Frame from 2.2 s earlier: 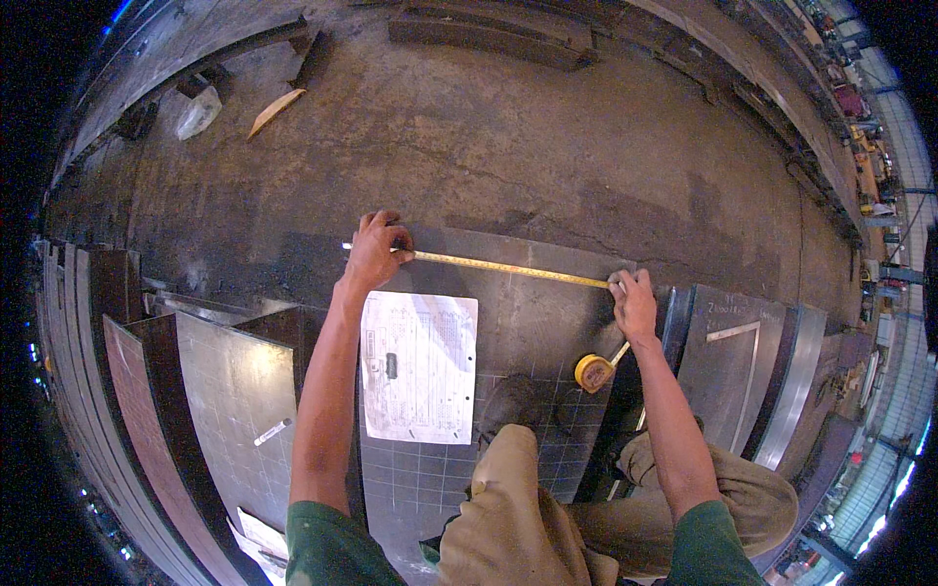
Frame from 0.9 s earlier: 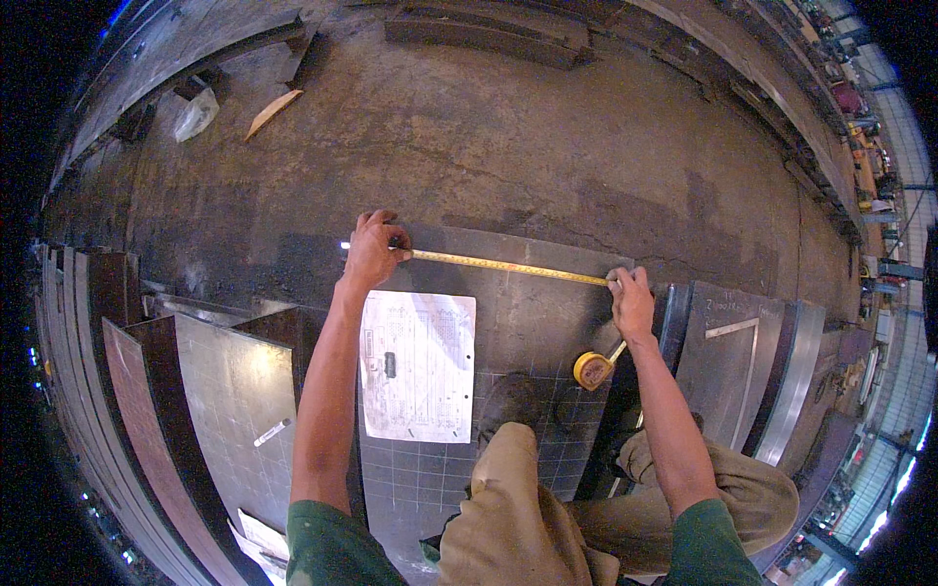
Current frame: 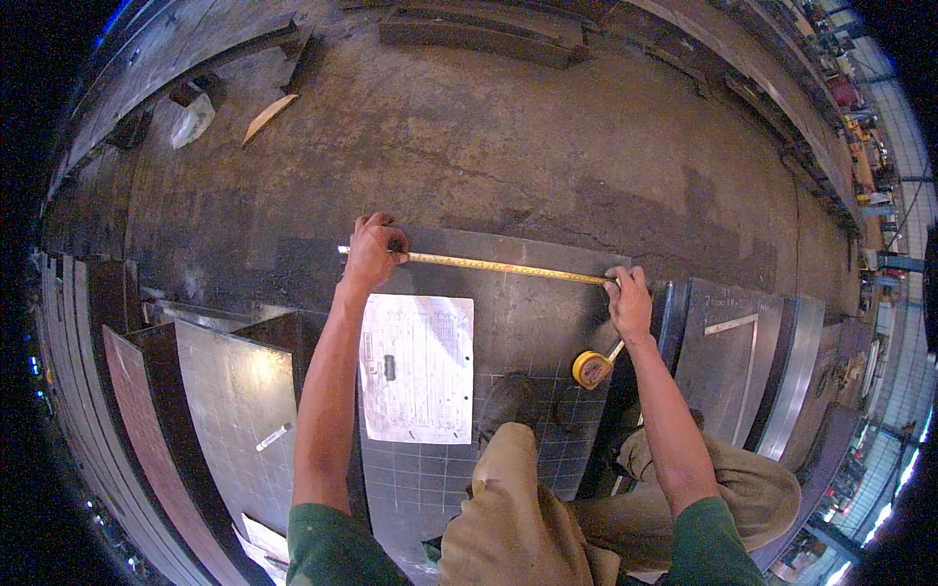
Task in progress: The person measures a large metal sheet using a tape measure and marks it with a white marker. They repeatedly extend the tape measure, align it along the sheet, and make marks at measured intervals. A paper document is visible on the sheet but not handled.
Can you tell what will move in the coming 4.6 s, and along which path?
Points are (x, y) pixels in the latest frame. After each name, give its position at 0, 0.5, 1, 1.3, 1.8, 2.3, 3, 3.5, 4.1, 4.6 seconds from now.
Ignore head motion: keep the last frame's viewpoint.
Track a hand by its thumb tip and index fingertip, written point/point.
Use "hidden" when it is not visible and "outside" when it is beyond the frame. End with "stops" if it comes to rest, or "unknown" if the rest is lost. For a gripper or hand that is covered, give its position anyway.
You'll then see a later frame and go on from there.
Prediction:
white marker: (616, 281) (622, 280) (615, 276) (616, 277) (619, 274) (616, 278) (599, 284) (568, 306) (551, 286) (549, 284)
right hand: (611, 283)/(614, 276) (617, 285)/(617, 274) (607, 278)/(611, 266) (613, 277)/(614, 267) (617, 281)/(623, 267) (614, 278)/(613, 269) (594, 285)/(597, 283) (570, 293)/(575, 292) (552, 288)/(556, 284) (549, 287)/(554, 280)

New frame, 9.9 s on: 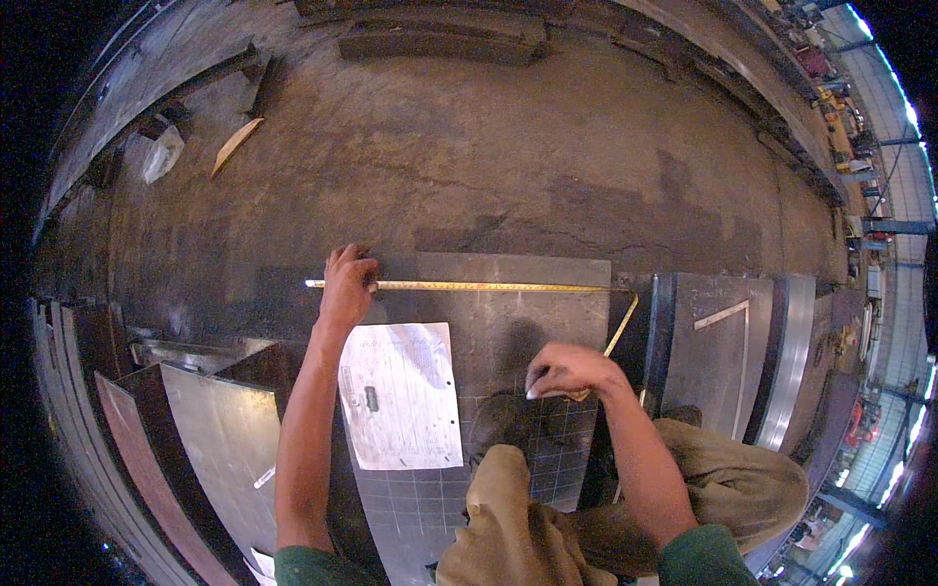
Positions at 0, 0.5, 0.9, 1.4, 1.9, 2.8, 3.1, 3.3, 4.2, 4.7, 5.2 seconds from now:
white marker: (532, 393) (580, 289) (575, 290) (576, 288) (613, 290) (618, 286) (617, 285) (616, 284) (612, 284) (611, 284) (622, 285)
left hand: (369, 284)/(371, 274) (367, 286)/(368, 278) (362, 287)/(362, 281) (364, 286)/(365, 278) (374, 283)/(378, 269) (371, 277)/(380, 268) (373, 277)/(379, 265) (375, 278)/(377, 269) (418, 284)/(416, 266) (419, 281)/(417, 264) (422, 283)/(419, 257)
right hand: (533, 389)/(528, 381) (576, 291)/(580, 282) (577, 290)/(576, 284) (580, 287)/(579, 280) (605, 289)/(607, 280) (608, 285)/(613, 281) (608, 284)/(613, 281) (607, 285)/(612, 279) (608, 286)/(610, 277) (610, 287)/(610, 282) (610, 288)/(610, 270)

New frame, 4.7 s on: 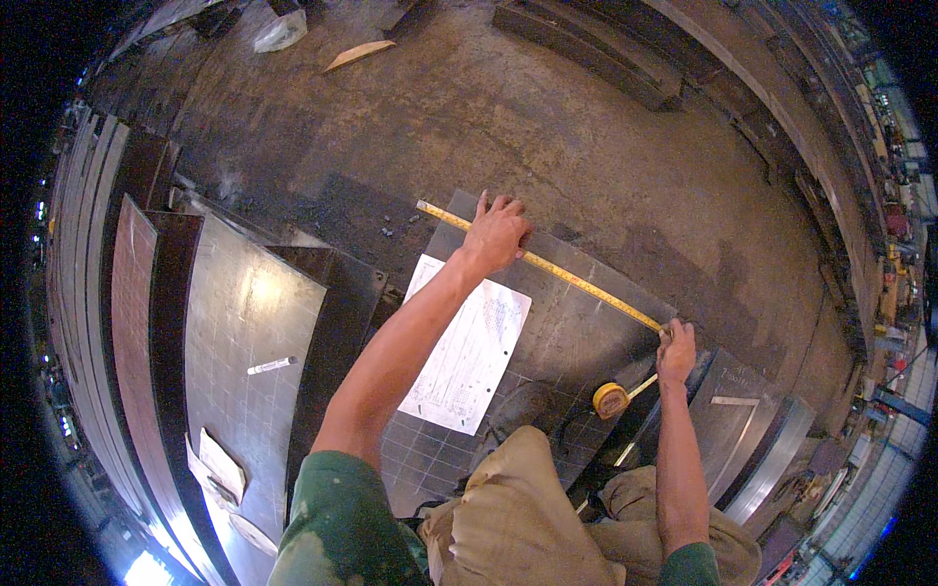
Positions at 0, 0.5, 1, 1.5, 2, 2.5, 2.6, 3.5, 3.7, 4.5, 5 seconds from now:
white marker: (667, 331) (675, 336) (683, 342) (691, 347) (689, 346) hidden hidden hidden hidden hidden hidden

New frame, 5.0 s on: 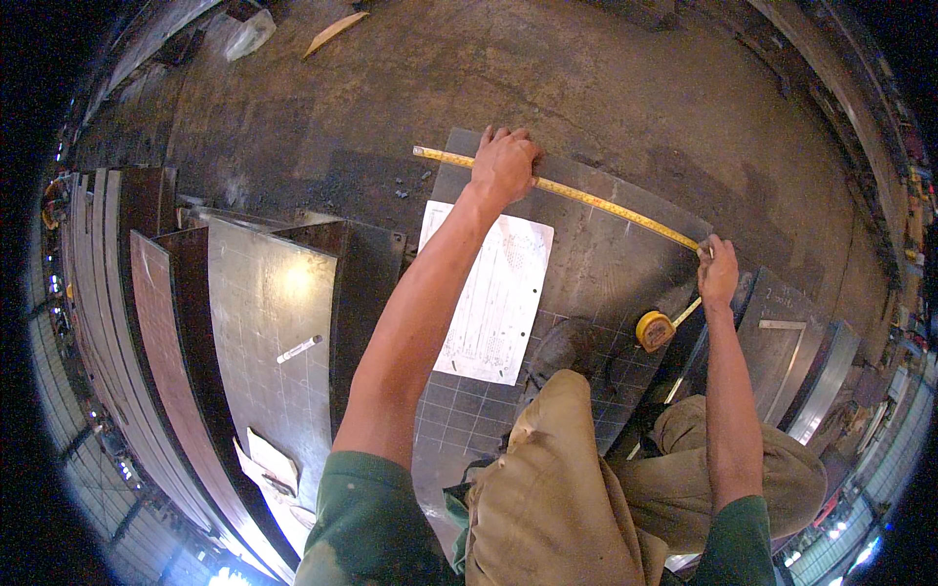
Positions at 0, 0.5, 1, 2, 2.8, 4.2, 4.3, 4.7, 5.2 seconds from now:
yellow tape measure: (592, 199) (592, 199) (588, 200) (591, 202) (593, 203) (598, 207) (595, 207) (604, 211) (611, 213)
right hand: (707, 250)/(710, 246) (707, 250)/(710, 247) (705, 251)/(709, 245) (719, 259)/(730, 247) (728, 267)/(737, 262) (731, 277)/(741, 267) (728, 279)/(737, 268) (730, 279)/(742, 274) (713, 265)/(719, 252)

